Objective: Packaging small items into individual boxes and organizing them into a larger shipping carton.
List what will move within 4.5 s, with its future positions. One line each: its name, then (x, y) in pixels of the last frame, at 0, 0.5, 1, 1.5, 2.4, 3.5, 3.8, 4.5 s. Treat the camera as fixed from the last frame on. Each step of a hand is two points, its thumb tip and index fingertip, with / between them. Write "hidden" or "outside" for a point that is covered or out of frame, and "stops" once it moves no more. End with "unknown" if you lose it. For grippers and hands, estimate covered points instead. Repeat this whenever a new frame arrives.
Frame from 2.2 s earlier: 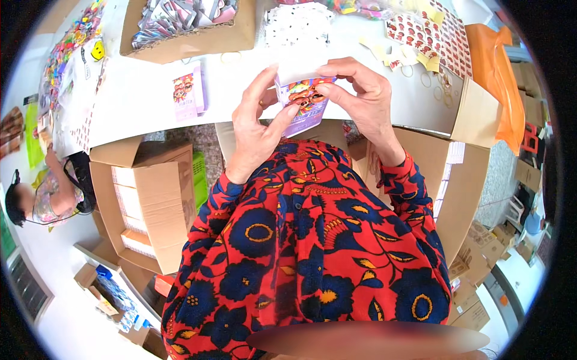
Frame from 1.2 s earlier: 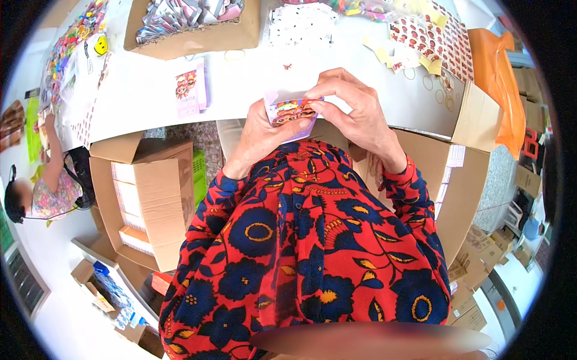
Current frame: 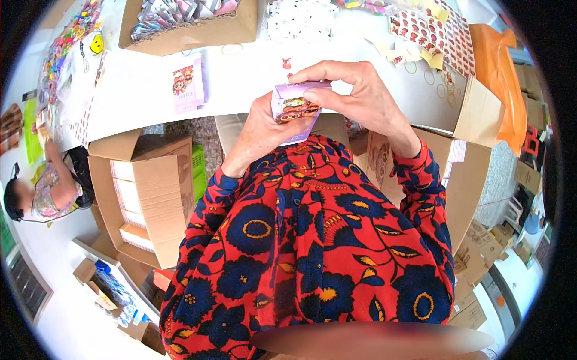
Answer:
small purple printed box: (297, 111) (292, 116) (291, 124) (307, 115) (270, 84) (238, 86) (243, 85) (255, 74)
round purple packet: hidden hidden hidden hidden outside outside outside (221, 35)
left hand: (309, 121)/(308, 100) (306, 118)/(306, 103) (304, 124)/(305, 111) (293, 112)/(289, 71) (266, 95)/(257, 84) (239, 95)/(228, 84) (243, 95)/(232, 82) (251, 87)/(242, 75)
right hand: (310, 94)/(295, 81) (312, 101)/(292, 89) (306, 109)/(286, 95) (321, 85)/(311, 81) outside outside outside (256, 20)/(248, 13)

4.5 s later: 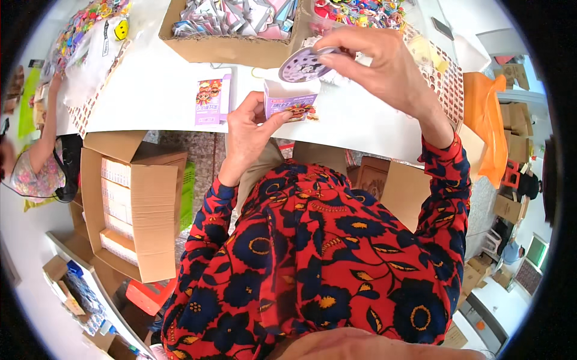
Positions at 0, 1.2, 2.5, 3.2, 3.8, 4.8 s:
small purple printed box: (291, 103) (302, 89) (313, 85) (313, 91) (308, 88) (325, 106)
round purple packet: (307, 64) hidden (316, 77) hidden hidden hidden
green plastic toy: hidden hidden (348, 34) (332, 61) (320, 79) (343, 96)
small white plastic ring toy: hidden hidden hidden hidden outside (356, 87)
left hand: (285, 114)/(278, 101) (300, 104)/(292, 89) (307, 96)/(299, 83) (312, 100)/(304, 88) (305, 100)/(297, 87) (321, 116)/(314, 102)
right hand: (327, 59)/(319, 50) (373, 24)/(364, 17) (354, 39)/(348, 31) (341, 81)/(325, 68) outside (369, 88)/(374, 80)

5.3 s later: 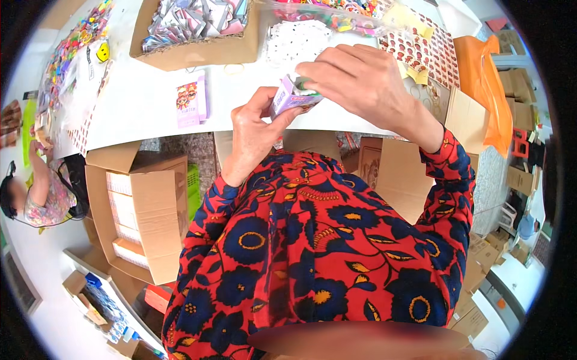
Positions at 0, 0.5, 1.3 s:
green plastic toy: (303, 85) (300, 86) (317, 84)
right hand: (318, 82)/(311, 72) (323, 103)/(312, 89) (333, 79)/(324, 76)

